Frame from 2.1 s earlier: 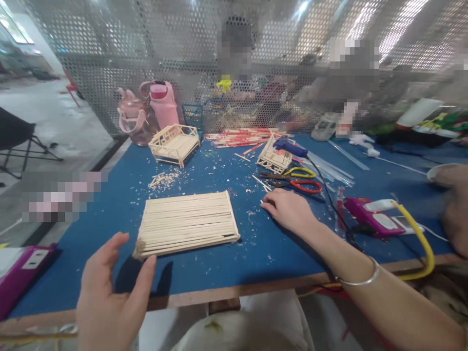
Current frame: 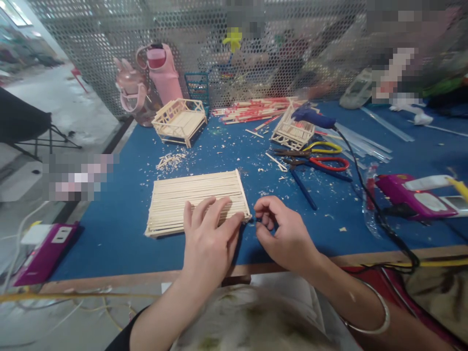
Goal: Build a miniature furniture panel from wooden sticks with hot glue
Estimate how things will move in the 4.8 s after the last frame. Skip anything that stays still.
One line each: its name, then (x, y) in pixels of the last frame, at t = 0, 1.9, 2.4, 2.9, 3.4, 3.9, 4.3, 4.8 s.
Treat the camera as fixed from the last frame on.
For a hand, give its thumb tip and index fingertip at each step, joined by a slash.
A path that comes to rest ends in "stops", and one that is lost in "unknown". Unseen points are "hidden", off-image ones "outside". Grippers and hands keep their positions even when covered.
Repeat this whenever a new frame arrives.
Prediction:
blue hot glue gun: (314, 118) (314, 118) (299, 112) (394, 142) (300, 254) (298, 254) (298, 254) (286, 258)
right hand: (262, 223)/(254, 214) (326, 138)/(323, 124) (300, 109)/(303, 103) (355, 169)/(339, 170) (293, 270)/(279, 254) (290, 270)/(282, 245) (291, 271)/(283, 246) (282, 273)/(275, 245)

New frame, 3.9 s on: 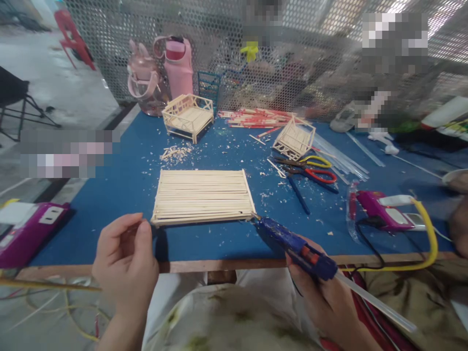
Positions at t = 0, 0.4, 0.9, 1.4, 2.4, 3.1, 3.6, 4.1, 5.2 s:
blue hot glue gun: (298, 250) (298, 250) (288, 252) (286, 249) (279, 251) (287, 252) (298, 252) (361, 245) (332, 142)
left hand: (144, 220)/(139, 215) (146, 220)/(142, 216) (146, 222)/(143, 218) (147, 223)/(147, 218) (154, 221)/(154, 217) (196, 220)/(197, 214) (242, 215)/(246, 212) (240, 213)/(244, 212) (237, 210)/(242, 213)
right hand: (290, 264)/(283, 241) (291, 265)/(285, 242) (284, 265)/(279, 239) (280, 263)/(275, 239) (276, 264)/(272, 237) (285, 264)/(278, 239) (289, 262)/(283, 238) (332, 257)/(326, 242) (284, 181)/(275, 180)

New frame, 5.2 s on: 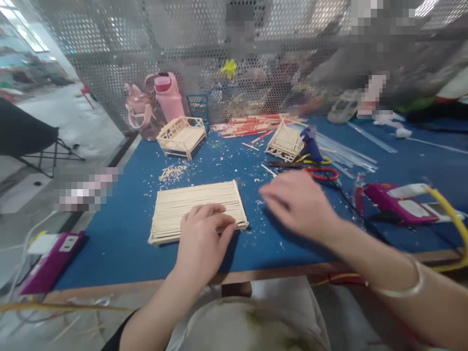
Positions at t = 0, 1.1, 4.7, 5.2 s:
left hand: (230, 222)/(235, 226) (228, 221)/(229, 205) unknown
right hand: (269, 189)/(262, 189) (257, 243)/(247, 239) (236, 145)/(237, 138) (230, 145)/(231, 137)

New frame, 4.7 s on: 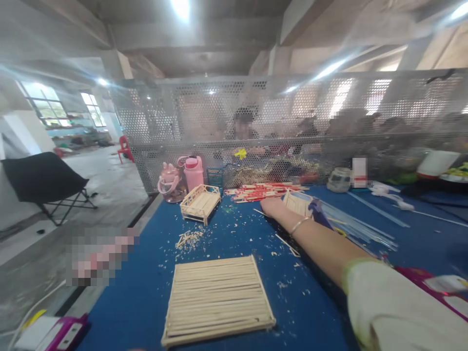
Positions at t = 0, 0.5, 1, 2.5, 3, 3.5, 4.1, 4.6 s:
long wooden stick: hidden hidden (318, 272) outside (351, 324) (326, 300) (310, 280) (261, 323)
long wooden stick: hidden hidden (336, 323) hidden (361, 350) (329, 312) (316, 286) (316, 286)
red and clear plastic wrapper: hidden hidden (271, 223) outside (189, 237) (170, 247) stops
right hand: (256, 211)/(257, 204) (251, 210)/(251, 203) (312, 279)/(308, 277) outside (352, 336)/(343, 336) outside/(318, 301) (329, 296)/(329, 297) (319, 315)/(311, 315)

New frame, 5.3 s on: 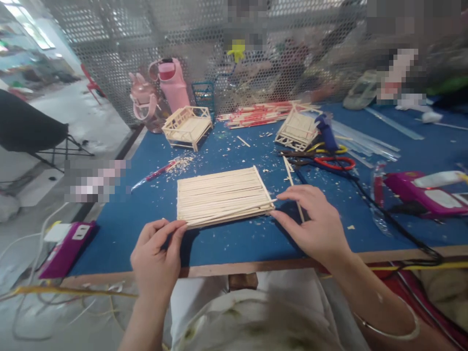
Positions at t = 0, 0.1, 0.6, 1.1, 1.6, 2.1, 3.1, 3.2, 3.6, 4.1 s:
long wooden stick: (229, 213) (230, 211) (232, 211) (229, 218) (225, 217) (225, 216) (243, 228) (246, 232) (230, 254) (240, 266)
left hand: (182, 222)/(184, 222) (181, 221)/(183, 221) (180, 219)/(181, 219) (176, 230)/(180, 227) (174, 226)/(177, 224) (175, 223)/(175, 222) (156, 294)/(144, 248) (79, 297)/(117, 234) (178, 250)/(187, 253) (208, 265)/(215, 269)
right hand: (273, 207)/(271, 200) (280, 206)/(277, 200) (281, 201)/(273, 204) (278, 207)/(273, 210) (276, 206)/(271, 204) (280, 204)/(276, 210) (318, 226)/(312, 237) (319, 230)/(315, 243) (294, 262)/(286, 262) (257, 269)/(252, 267)

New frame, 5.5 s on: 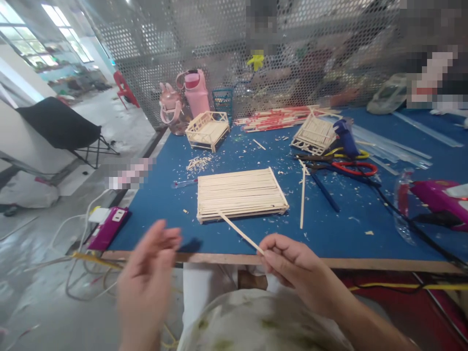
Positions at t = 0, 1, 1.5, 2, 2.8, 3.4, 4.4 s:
long wooden stick: (245, 237) (245, 225) (237, 210) (240, 208) (242, 212) (241, 211) (248, 254)
right hand: (259, 248)/(263, 261) (291, 219)/(289, 224) (286, 202)/(280, 203) (288, 202)/(285, 202) (286, 206)/(285, 208) (285, 205)/(282, 208) (267, 235)/(268, 251)

